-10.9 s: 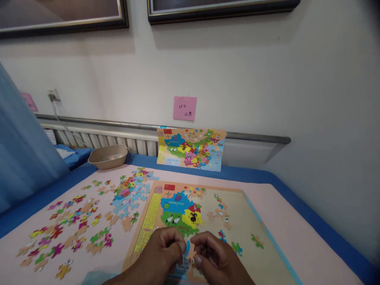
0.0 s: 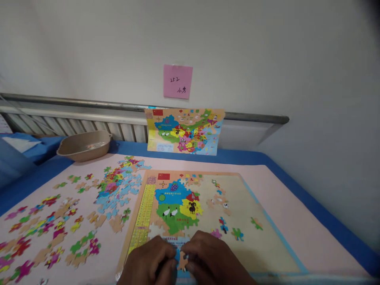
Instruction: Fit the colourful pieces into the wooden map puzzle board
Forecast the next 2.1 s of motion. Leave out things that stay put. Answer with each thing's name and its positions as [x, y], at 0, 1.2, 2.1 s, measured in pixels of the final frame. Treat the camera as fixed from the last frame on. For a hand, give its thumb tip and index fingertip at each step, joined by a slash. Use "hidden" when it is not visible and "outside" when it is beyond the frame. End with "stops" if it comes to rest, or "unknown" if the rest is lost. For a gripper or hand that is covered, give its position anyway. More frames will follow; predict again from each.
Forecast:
right hand: [186, 261]/[181, 256] [190, 252]/[189, 262] [188, 256]/[184, 254]

